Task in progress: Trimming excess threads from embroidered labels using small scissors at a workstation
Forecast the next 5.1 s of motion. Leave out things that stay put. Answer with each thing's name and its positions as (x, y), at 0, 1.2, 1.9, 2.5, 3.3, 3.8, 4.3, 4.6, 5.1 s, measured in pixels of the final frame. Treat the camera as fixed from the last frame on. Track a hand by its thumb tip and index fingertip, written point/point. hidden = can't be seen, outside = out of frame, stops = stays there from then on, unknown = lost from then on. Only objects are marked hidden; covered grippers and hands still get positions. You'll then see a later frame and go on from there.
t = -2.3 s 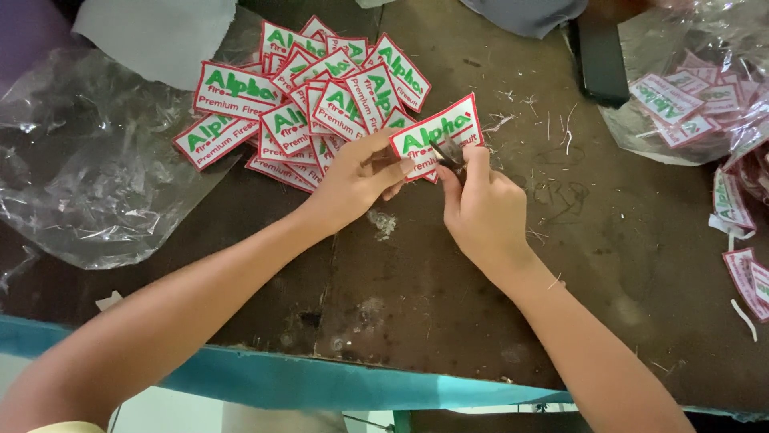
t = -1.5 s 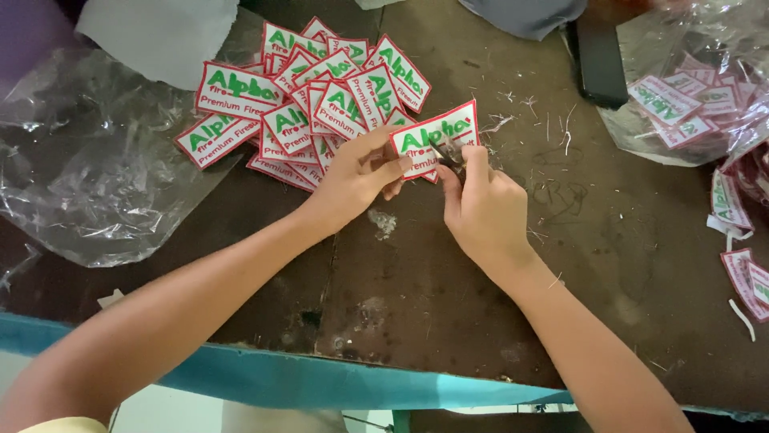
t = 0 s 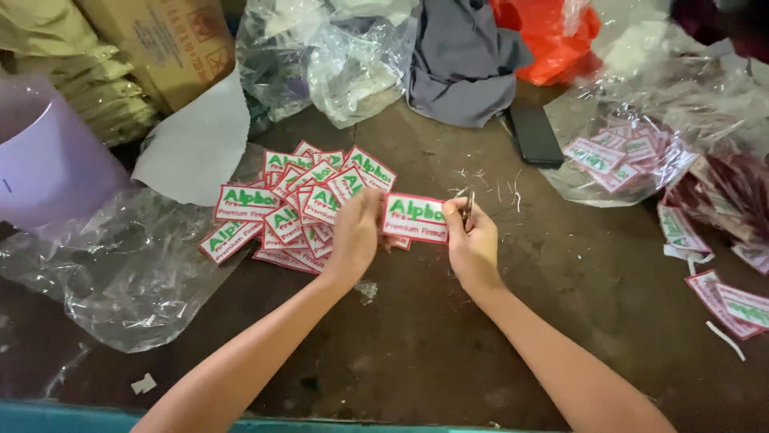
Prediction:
small metal thread snips: (469, 208) (468, 206) (415, 224) (413, 222) (414, 219) (413, 220) (454, 200) (504, 172) hidden
red-bordered Alpha embroidered label: (417, 218) (417, 215) (414, 199) (414, 195) (407, 203) (407, 202) (409, 198) (349, 194) (328, 213)
left hand: (372, 194)/(390, 209) (387, 214)/(392, 223) (390, 215)/(393, 212) (392, 220)/(392, 213) (397, 222)/(397, 221) (397, 223)/(397, 219) (392, 218)/(392, 214) (326, 179)/(327, 155) (390, 220)/(402, 195)
right hand: (444, 205)/(438, 214) (449, 202)/(441, 217) (407, 240)/(426, 229) (409, 236)/(426, 227) (415, 234)/(425, 227) (414, 232)/(424, 230) (446, 207)/(450, 202) (500, 177)/(508, 174) (669, 185)/(689, 189)

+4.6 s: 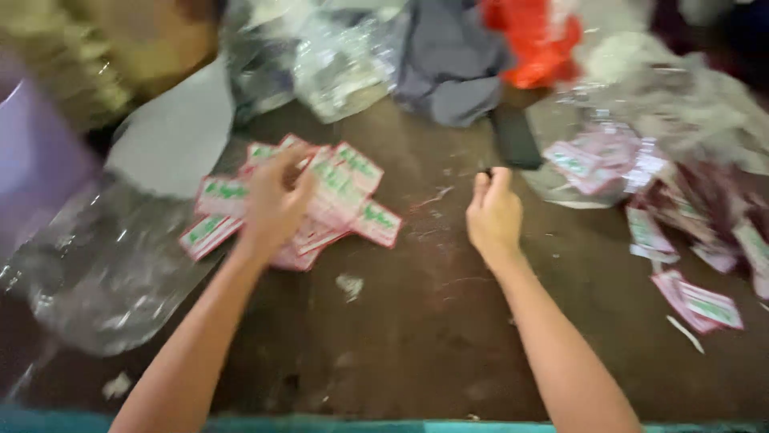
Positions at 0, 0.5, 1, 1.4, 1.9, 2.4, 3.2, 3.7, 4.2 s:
small metal thread snips: (488, 173) hidden hidden hidden hidden (479, 180) (446, 201) (404, 207) (393, 216)
red-bordered Alpha embroidered label: (335, 190) (316, 209) stops
red-bordered Alpha embroidered label: hidden hidden hidden (670, 188) (679, 186) (460, 222) (404, 198) (392, 198) (407, 207)
left hand: (313, 174)/(314, 150) (376, 217)/(388, 192) (395, 242)/(406, 234) (395, 243)/(404, 237) (389, 241)/(397, 237) (391, 235)/(391, 227) (375, 203)/(377, 200) (368, 192)/(371, 189) (375, 203)/(376, 202)
right hand: (484, 177)/(492, 175) (639, 190)/(657, 194) (632, 211)/(633, 211) (660, 209)/(656, 215) (686, 215)/(647, 224) (457, 191)/(456, 184) (410, 213)/(421, 203) (403, 215)/(417, 202) (398, 230)/(411, 210)

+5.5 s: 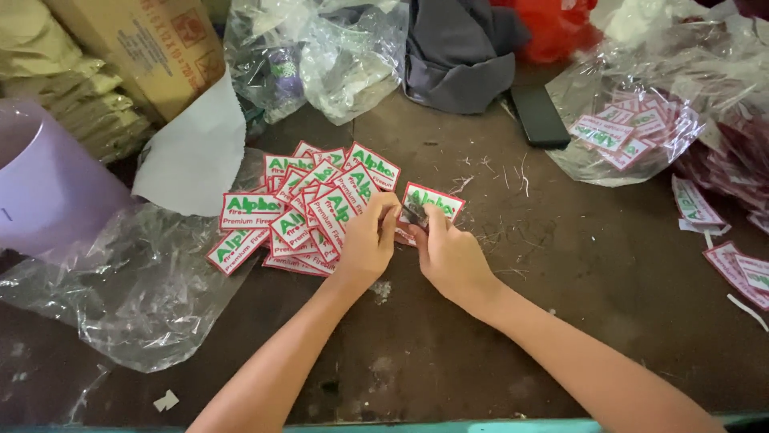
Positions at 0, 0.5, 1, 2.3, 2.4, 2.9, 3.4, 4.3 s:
red-bordered Alpha embroidered label: (433, 208) (433, 208) (437, 207) (428, 201) (429, 200) (428, 198) (432, 198) (425, 190)
left hand: (393, 208)/(398, 214) (393, 209)/(397, 211) (401, 218)/(405, 220) (398, 210)/(397, 193) (398, 208)/(397, 194) (391, 204)/(393, 197) (395, 207)/(396, 198) (390, 200)/(392, 190)
right hand: (413, 232)/(426, 212) (416, 230)/(427, 210) (414, 229)/(427, 207) (417, 224)/(430, 205) (416, 224)/(429, 205) (417, 227)/(428, 207) (417, 228)/(428, 211) (421, 215)/(434, 208)

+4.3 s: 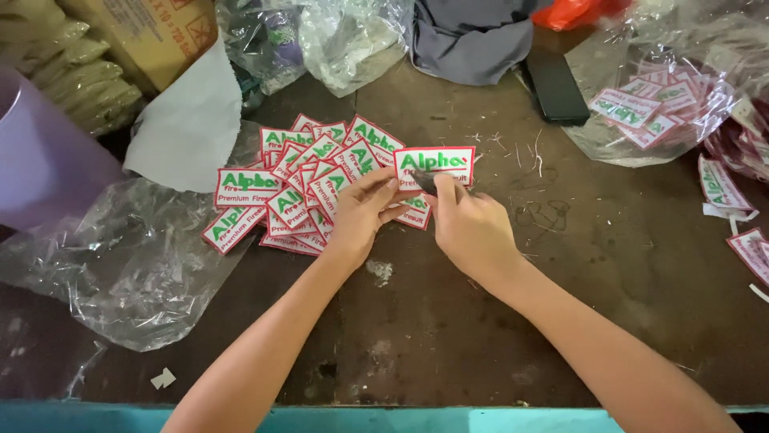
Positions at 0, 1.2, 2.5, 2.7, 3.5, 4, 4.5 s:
small metal thread snips: (425, 182) (422, 189) (428, 190) (431, 190) (446, 175) (431, 186) (444, 182)
red-bordered Alpha embroidered label: (434, 168) (435, 167) (431, 172) (433, 168) (432, 163) (420, 175) (419, 182)
left hand: (396, 179)/(399, 168) (405, 193)/(405, 178) (403, 189)/(401, 174) (406, 192)/(404, 174) (401, 189)/(397, 172) (402, 185)/(402, 169) (405, 191)/(405, 178)
right hand: (429, 196)/(444, 188) (428, 200)/(435, 185) (430, 205)/(444, 193) (432, 205)/(446, 194) (443, 189)/(457, 179) (429, 200)/(443, 187) (436, 193)/(454, 180)

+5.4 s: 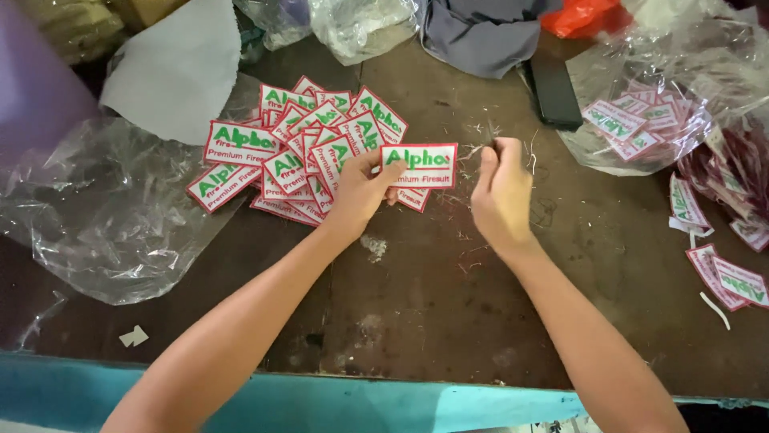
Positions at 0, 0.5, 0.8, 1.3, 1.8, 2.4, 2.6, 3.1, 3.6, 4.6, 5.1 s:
small metal thread snips: (493, 146) (433, 174) (432, 175) (435, 175) (433, 179) (437, 176) (435, 179) (457, 158) (427, 179) (432, 176) (432, 174)
red-bordered Alpha embroidered label: (419, 166) (417, 165) (418, 171) (415, 182) (409, 191) (410, 190) (408, 190) (411, 167) (408, 153) stops
left hand: (402, 163)/(402, 169) (402, 163)/(402, 165) (408, 167)/(407, 167) (410, 176)/(410, 168) (410, 174)/(408, 166) (409, 171)/(403, 164) (411, 171)/(408, 167) (401, 154)/(406, 160) (388, 155)/(388, 153) (407, 161)/(397, 144) (410, 166)/(399, 148)
right hand: (493, 151)/(491, 149) (429, 184)/(445, 179) (430, 185)/(442, 181) (430, 190)/(450, 182) (431, 193)/(444, 183) (436, 191)/(447, 182) (435, 194)/(444, 183) (446, 176)/(463, 169) (423, 195)/(441, 183) (426, 191)/(444, 180) (426, 188)/(446, 178)

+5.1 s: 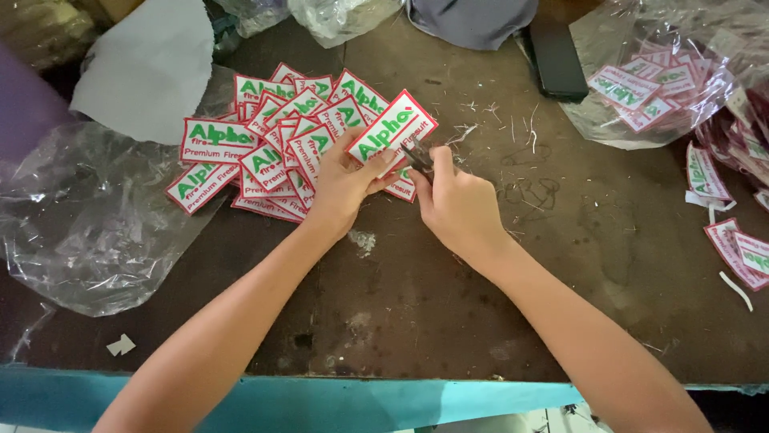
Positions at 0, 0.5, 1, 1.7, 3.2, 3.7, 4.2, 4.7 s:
red-bordered Alpha embroidered label: (393, 132) (391, 131) (392, 132) (387, 131) (371, 139) (374, 144) (394, 132) (412, 137)
left hand: (392, 151)/(380, 133) (391, 150)/(381, 131) (390, 150)/(375, 132) (386, 147)/(374, 134) (370, 152)/(360, 141) (376, 157)/(367, 143) (384, 152)/(382, 142) (379, 150)/(384, 147)
right hand: (412, 174)/(433, 162) (420, 170)/(434, 159) (424, 171)/(434, 165) (417, 171)/(429, 158) (428, 167)/(438, 158) (436, 170)/(441, 164) (418, 174)/(434, 157) (414, 179)/(431, 162)

